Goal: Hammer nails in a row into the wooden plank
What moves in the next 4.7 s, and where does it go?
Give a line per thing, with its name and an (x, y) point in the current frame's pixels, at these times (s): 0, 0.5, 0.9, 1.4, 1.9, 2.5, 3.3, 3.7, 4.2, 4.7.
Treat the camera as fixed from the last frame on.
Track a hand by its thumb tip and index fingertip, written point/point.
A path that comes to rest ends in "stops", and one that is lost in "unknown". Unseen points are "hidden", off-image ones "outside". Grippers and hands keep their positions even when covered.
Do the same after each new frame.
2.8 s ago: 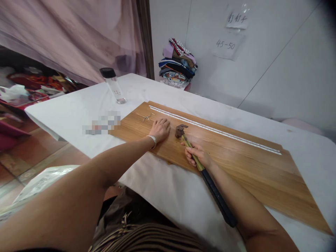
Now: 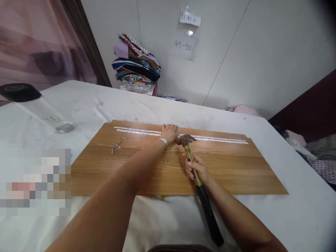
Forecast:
claw hammer with yellow and black handle: (198, 182) (199, 201) (189, 210) (186, 209) (185, 208) (186, 206) (185, 203) (184, 202) (186, 204) (187, 205)
left hand: (178, 130)/(178, 131) (171, 144)/(171, 139) (161, 144)/(161, 139) (158, 147)/(160, 141) (156, 147)/(151, 144) (154, 150)/(151, 144) stops
right hand: (186, 163)/(183, 156) (188, 177)/(183, 167) (175, 185)/(172, 173) (170, 184)/(169, 173) (169, 184)/(169, 173) (171, 182)/(170, 172) (169, 181)/(168, 172) (167, 175)/(167, 172) (169, 177)/(169, 171) (171, 180)/(168, 173)

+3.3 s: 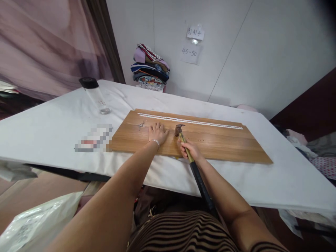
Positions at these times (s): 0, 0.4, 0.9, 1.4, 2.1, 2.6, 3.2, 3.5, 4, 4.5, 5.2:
claw hammer with yellow and black handle: (191, 160) (190, 160) (192, 160) (192, 162) (198, 156) (196, 158) stops

